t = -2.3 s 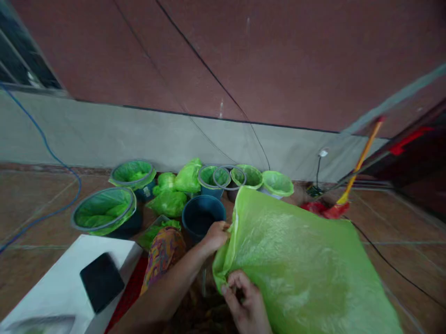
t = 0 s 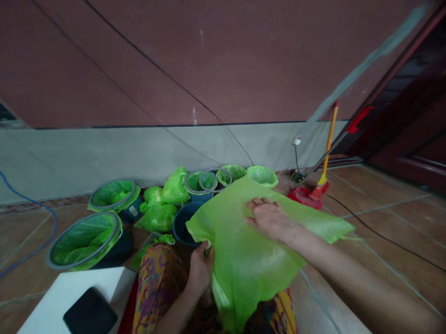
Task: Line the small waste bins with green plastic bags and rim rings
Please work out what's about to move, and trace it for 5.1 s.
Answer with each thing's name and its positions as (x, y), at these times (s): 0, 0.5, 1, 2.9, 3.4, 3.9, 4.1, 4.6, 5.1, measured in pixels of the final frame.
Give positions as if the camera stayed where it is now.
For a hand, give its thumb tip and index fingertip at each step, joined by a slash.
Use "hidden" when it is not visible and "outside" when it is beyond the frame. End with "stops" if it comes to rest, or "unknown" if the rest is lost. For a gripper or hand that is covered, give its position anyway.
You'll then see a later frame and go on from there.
green plastic bag: (251, 246) (242, 261) (243, 265) (220, 235) (233, 249) (239, 243) (245, 246) (211, 225) (193, 222)
left hand: (216, 248)/(216, 251) (209, 264)/(208, 267) (197, 256)/(193, 251) (146, 210)/(146, 209) (190, 229)/(190, 234) (197, 230)/(201, 239) (203, 241)/(209, 245) (181, 228)/(174, 211) (185, 215)/(185, 198)
right hand: (248, 220)/(247, 212) (274, 233)/(274, 242) unknown

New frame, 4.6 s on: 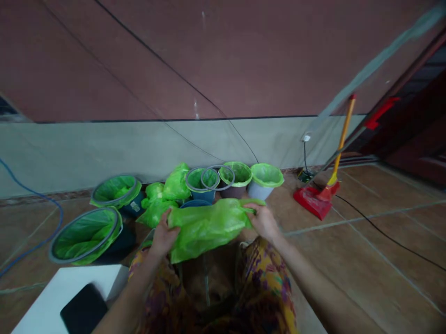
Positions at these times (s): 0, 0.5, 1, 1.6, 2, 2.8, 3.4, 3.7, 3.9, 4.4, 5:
green plastic bag: (209, 226) (192, 221) (198, 223) (200, 211) (200, 212) (196, 223) (197, 226) (196, 225) (196, 223) (199, 227) (200, 227)
left hand: (177, 228)/(171, 210) (183, 213)/(184, 196) (197, 229)/(208, 224) (194, 216)/(196, 220) (202, 233)/(197, 237) (173, 224)/(170, 222) (181, 206)/(182, 208) (176, 206)/(177, 206) (180, 200)/(181, 198) (185, 207)/(188, 207) (182, 214)/(182, 207)
right hand: (248, 213)/(241, 208) (205, 222)/(203, 220) (208, 215)/(206, 208) (210, 214)/(212, 218) (209, 205)/(210, 208) (224, 215)/(221, 214) (210, 203)/(211, 206) (209, 200)/(209, 199) (205, 199)/(203, 200) (203, 204)/(201, 202) (208, 208)/(211, 203)

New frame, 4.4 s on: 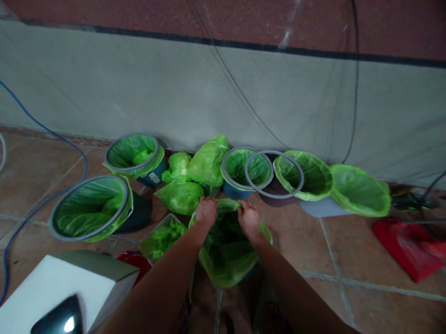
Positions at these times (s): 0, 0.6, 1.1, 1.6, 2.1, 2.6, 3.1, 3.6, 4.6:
left hand: (215, 206)/(218, 204) (209, 214)/(209, 201) (223, 207)/(224, 205) (220, 213)/(213, 205) (220, 204)/(222, 204) (221, 204)/(221, 206) (216, 199)/(219, 200) (212, 208)/(215, 210) (222, 205)/(224, 201)
right hand: (240, 209)/(237, 203) (246, 217)/(252, 208) (257, 230)/(256, 226) (260, 212)/(263, 210) (265, 217)/(264, 218) (267, 219)/(264, 220) (268, 213)/(264, 214) (266, 213)/(262, 214) (243, 207)/(241, 202)

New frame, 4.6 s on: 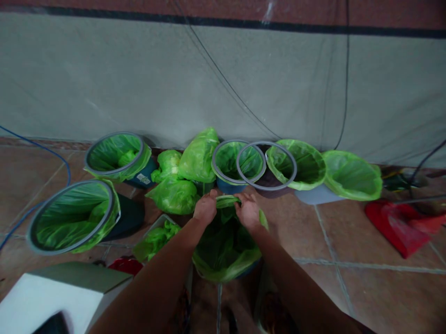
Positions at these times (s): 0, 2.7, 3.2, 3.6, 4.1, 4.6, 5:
green plastic bag: (227, 239) (231, 245) (229, 242) (235, 231) (236, 232) (231, 234) (233, 235)
dark blue waste bin: (244, 271) (231, 254) (228, 250) (234, 241) stops
left hand: (214, 202)/(216, 198) (214, 210)/(217, 199) (205, 212)/(207, 209) unknown
right hand: (236, 203)/(234, 197) (223, 222)/(219, 215) (225, 225)/(221, 220) (263, 212)/(262, 212) (251, 196)/(248, 198) (253, 203)/(252, 206) (240, 197)/(234, 192)

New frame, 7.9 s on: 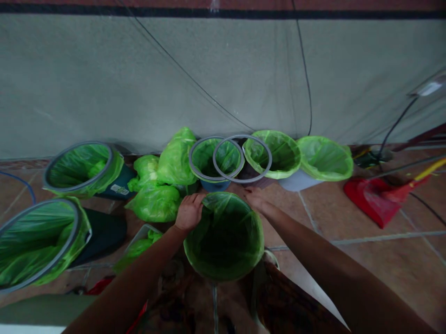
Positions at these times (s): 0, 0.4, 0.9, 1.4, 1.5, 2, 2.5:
left hand: (202, 205)/(207, 200) (198, 208)/(201, 208) (208, 210)/(207, 209) (212, 202)/(212, 198) (211, 203)/(209, 200) (193, 222)/(182, 218) (203, 200)/(206, 197)
right hand: (239, 191)/(237, 193) (237, 201)/(238, 201) (239, 206)/(235, 205) (227, 203)/(227, 200) (228, 205)/(229, 200) (239, 200)/(237, 194) (228, 196)/(227, 197)

